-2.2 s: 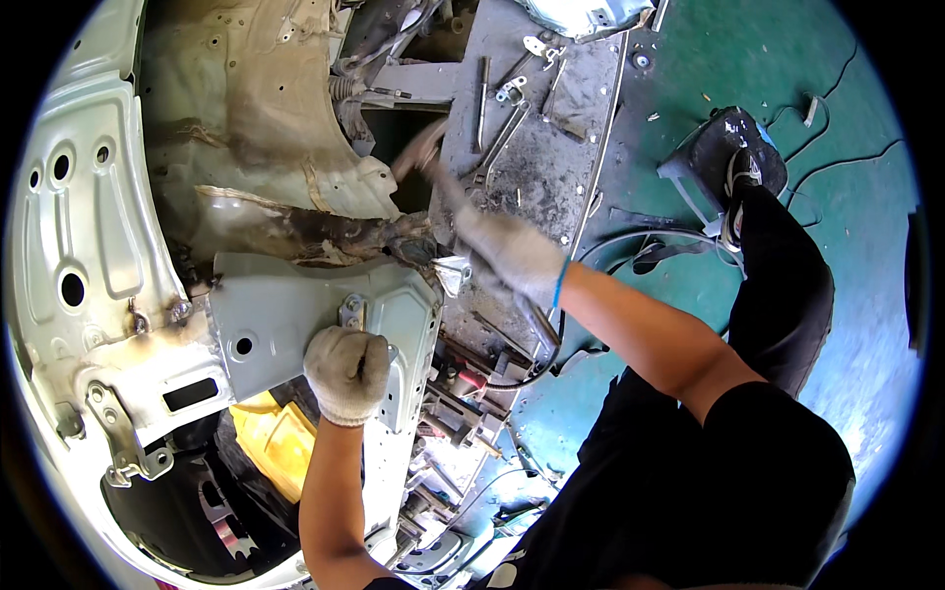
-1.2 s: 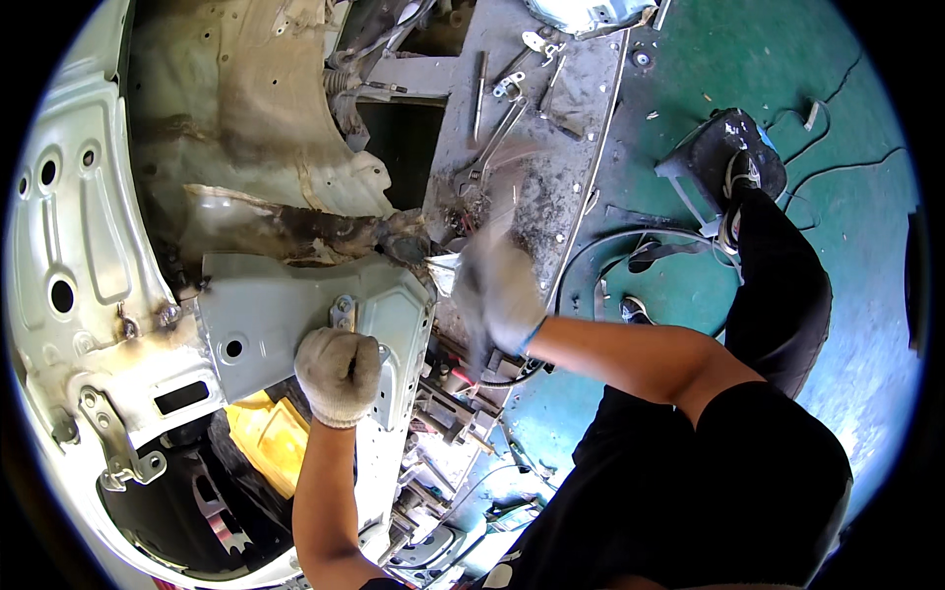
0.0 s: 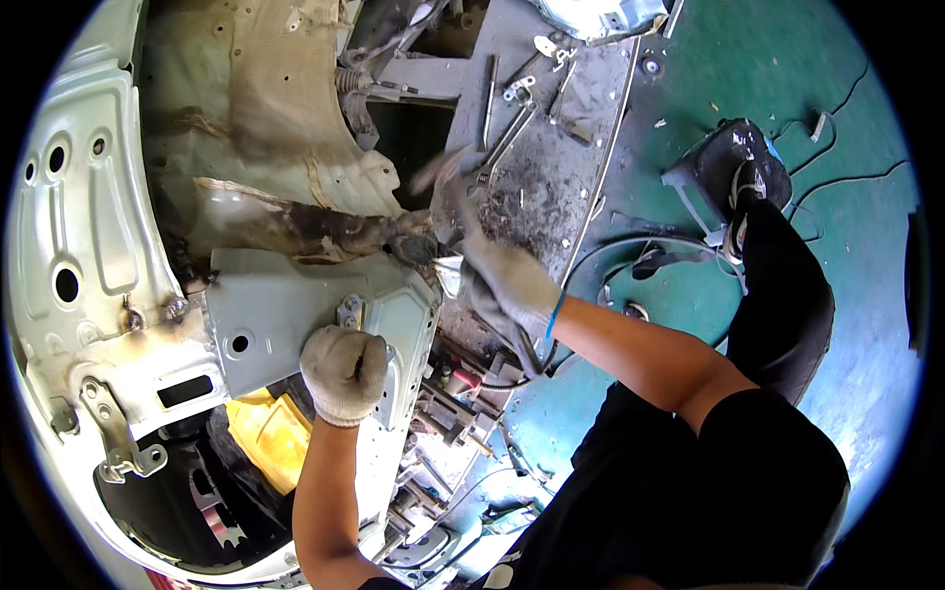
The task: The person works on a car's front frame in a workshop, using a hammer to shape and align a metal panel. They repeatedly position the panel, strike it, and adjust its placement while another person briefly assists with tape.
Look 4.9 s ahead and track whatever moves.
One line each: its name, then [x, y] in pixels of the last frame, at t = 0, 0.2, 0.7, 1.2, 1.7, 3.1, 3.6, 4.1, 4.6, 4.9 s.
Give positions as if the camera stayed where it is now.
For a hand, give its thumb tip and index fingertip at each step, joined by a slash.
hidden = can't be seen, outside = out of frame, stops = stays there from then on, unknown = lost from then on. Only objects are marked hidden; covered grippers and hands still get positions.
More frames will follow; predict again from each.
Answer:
metal body hammer: [471, 233] [458, 280] [462, 266] [486, 231] [464, 238] [671, 289] [613, 322] [576, 293] [556, 336] [559, 353]
white plastic bag of parts: hidden hidden hidden hidden hidden hidden hidden [906, 317] [888, 318] [827, 229]
left hand: [374, 339]/[368, 352] [373, 338]/[368, 352] [372, 339]/[367, 352] [374, 339]/[370, 352] [372, 343]/[371, 348] [471, 312]/[432, 299] [587, 303]/[592, 312] [539, 304]/[546, 316] [551, 306]/[558, 317] [560, 317]/[562, 323]
right hand: [473, 246]/[476, 297] [455, 272]/[473, 316] [449, 267]/[462, 305] [463, 268]/[479, 300] [448, 277]/[471, 300] [663, 303]/[668, 304] [658, 379]/[671, 346] unknown

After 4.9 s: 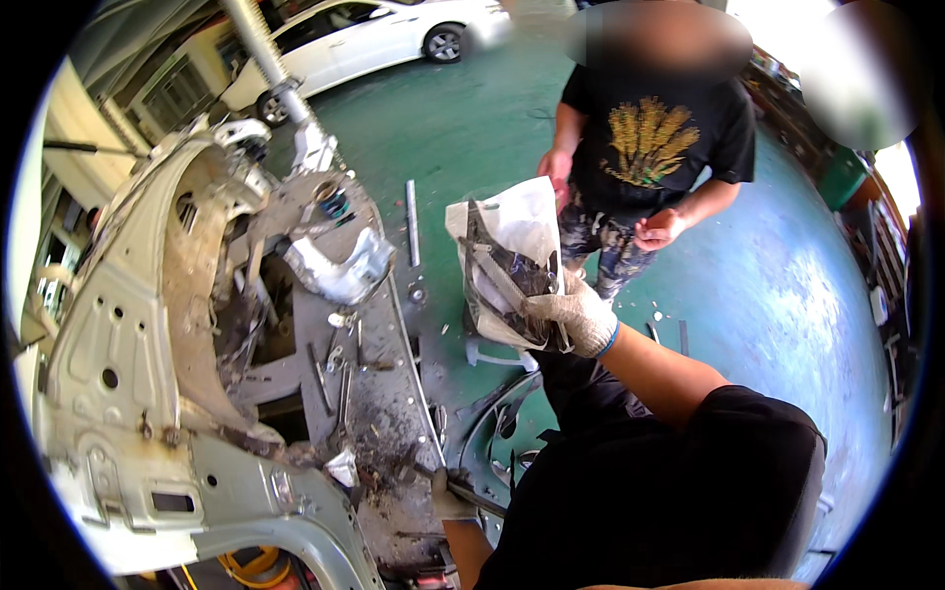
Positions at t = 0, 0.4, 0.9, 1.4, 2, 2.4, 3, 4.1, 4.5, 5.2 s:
metal body hammer: [461, 493] [434, 484] [415, 466] [405, 445] [412, 440] [404, 437] [441, 495] [462, 519] [464, 517] [435, 482]
white plastic bag of parts: [509, 267] [418, 364] [388, 411] [378, 394] [391, 391] [393, 397] [440, 457] [458, 482] [457, 480] [436, 442]
left hand: [439, 470]/[445, 473] [427, 467]/[419, 461] [404, 441]/[401, 452] [381, 428]/[372, 424] [387, 421]/[370, 410] [388, 417]/[373, 410] [423, 467]/[413, 463] [439, 498]/[434, 490] [438, 497]/[436, 487] [408, 463]/[405, 455]
right hand: [529, 302]/[509, 260] [442, 370]/[423, 365] [408, 400]/[407, 404] [391, 377]/[389, 384] [386, 372]/[386, 379] [394, 380]/[395, 381] [507, 249]/[506, 232] [447, 373]/[456, 408] [462, 398]/[462, 405] [436, 425]/[434, 423]

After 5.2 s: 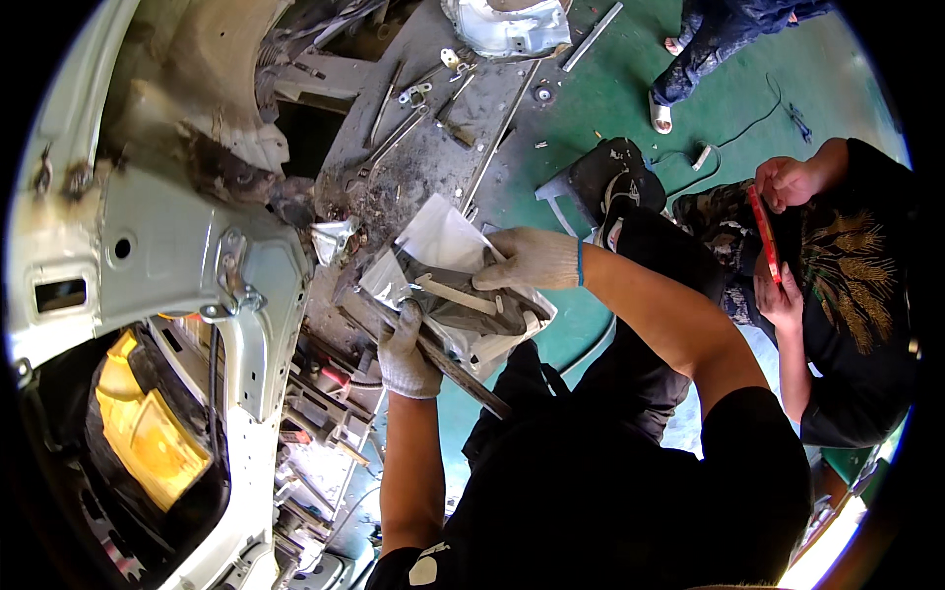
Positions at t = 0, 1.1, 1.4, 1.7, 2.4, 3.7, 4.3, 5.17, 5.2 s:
metal body hammer: [421, 344] [459, 299] [456, 321] [447, 303] [397, 269] [361, 263] [382, 279] [430, 244] [433, 236]
white plastic bag of parts: [456, 286] [502, 129] [523, 98] [513, 120] [522, 207] [483, 202] [464, 141] [797, 38] [797, 38]
left hand: [410, 303]/[412, 282] [451, 264]/[455, 257] [453, 287]/[460, 279] [437, 270]/[435, 254] [398, 227]/[389, 182] [354, 226]/[338, 201] [358, 250]/[333, 218] [435, 244]/[431, 226] [429, 248]/[425, 231]
right hand: [477, 285]/[473, 269] [498, 177]/[482, 175] [510, 158]/[498, 171] [526, 160]/[496, 150] [521, 231]/[488, 194] [517, 213]/[491, 171] [527, 171]/[510, 132] [469, 272]/[460, 259] [473, 262]/[466, 252]

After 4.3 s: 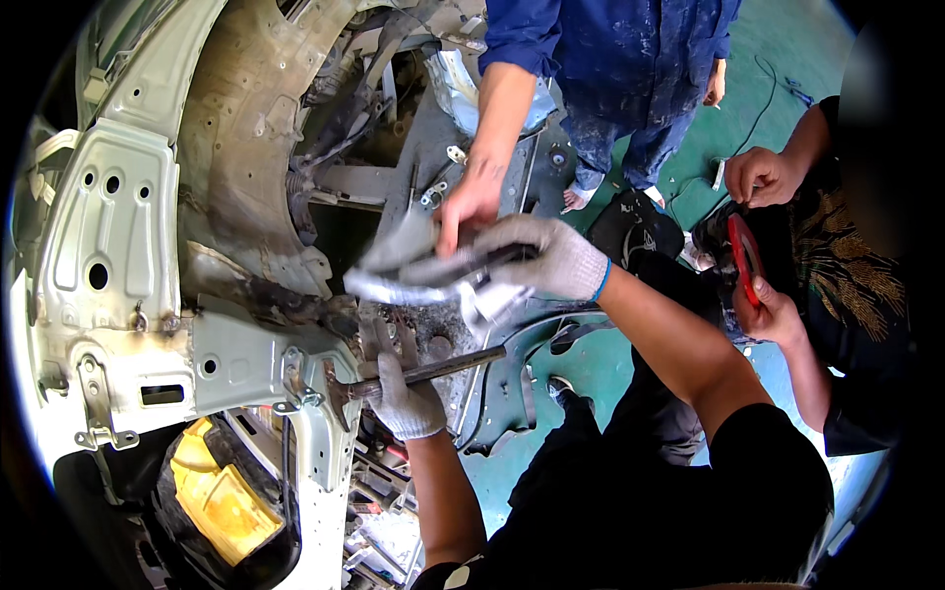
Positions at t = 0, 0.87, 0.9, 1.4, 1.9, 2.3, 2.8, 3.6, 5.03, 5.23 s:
metal body hammer: [408, 376] [448, 342] [451, 335] [509, 283] [506, 287] [502, 283] [473, 279] [384, 260] [269, 335] [334, 281]
white plastic bag of parts: [439, 271] [726, 30] [726, 30] hidden hidden hidden hidden hidden hidden hidden
left hand: [385, 357]/[365, 334] [450, 342]/[447, 327] [447, 346]/[443, 331] [264, 436]/[265, 430] [301, 404]/[287, 410] [301, 399]/[293, 406] [301, 395]/[294, 404] [294, 402]/[282, 409] stops
right hand: [503, 276]/[485, 245] [483, 360]/[478, 349] [485, 351]/[483, 342] [508, 296]/[515, 302] [508, 301]/[518, 302] [507, 296]/[512, 299] [474, 293]/[471, 286] [351, 305]/[342, 323] [287, 367]/[303, 384] [323, 325]/[327, 348]

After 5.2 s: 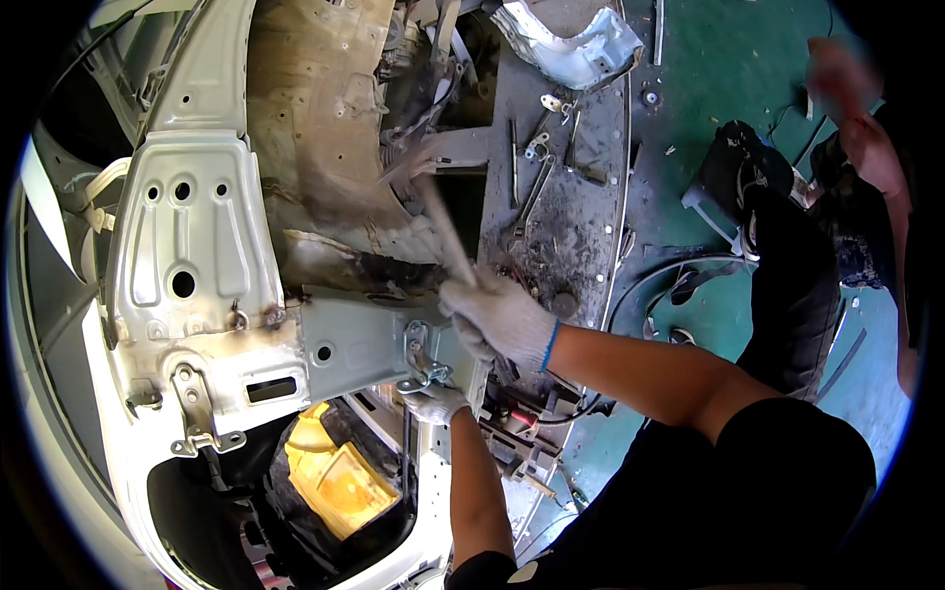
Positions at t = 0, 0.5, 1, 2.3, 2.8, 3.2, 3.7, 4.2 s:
metal body hammer: [453, 246] [445, 294] [463, 265] [404, 275] [495, 244] [661, 271] [644, 274] [676, 282]
left hand: [416, 375]/[398, 384] [415, 374]/[401, 380] [416, 377]/[400, 381] [420, 366]/[417, 377] stops
right hand: [447, 294]/[453, 318] [449, 320]/[464, 336] [449, 328]/[465, 357] [455, 307]/[464, 301] [556, 294]/[567, 285] [690, 280]/[693, 269] [669, 279]/[667, 267] [690, 296]/[699, 283]

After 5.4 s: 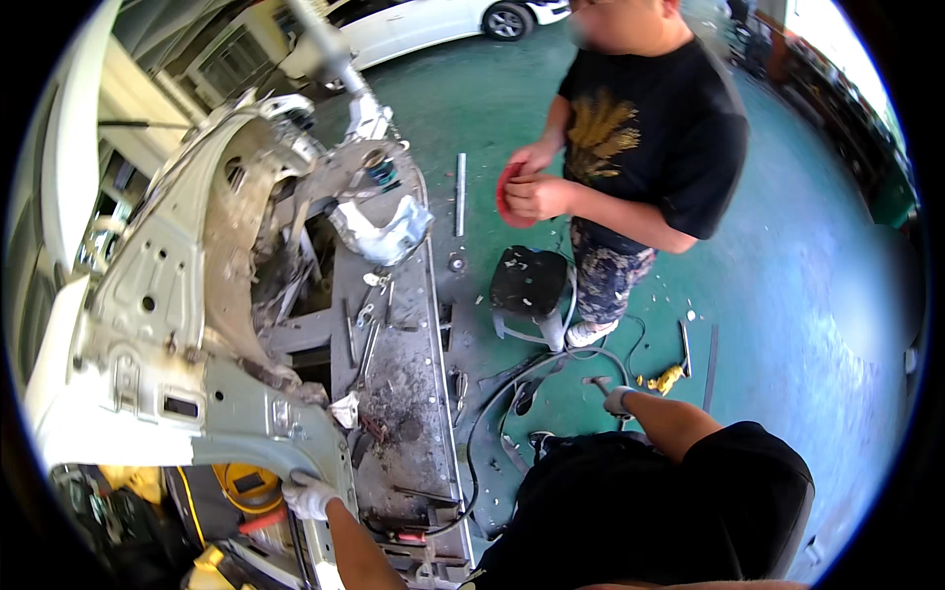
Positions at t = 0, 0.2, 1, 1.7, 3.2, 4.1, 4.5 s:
metal body hammer: [611, 397] [659, 416] [624, 417] [559, 529] [343, 435] [349, 416] [360, 416]
right hand: [605, 410]/[607, 415] [640, 428]/[643, 432] [622, 429]/[628, 434] [575, 533]/[578, 529] [340, 447]/[343, 450] [341, 426]/[342, 432] [339, 427]/[337, 427]

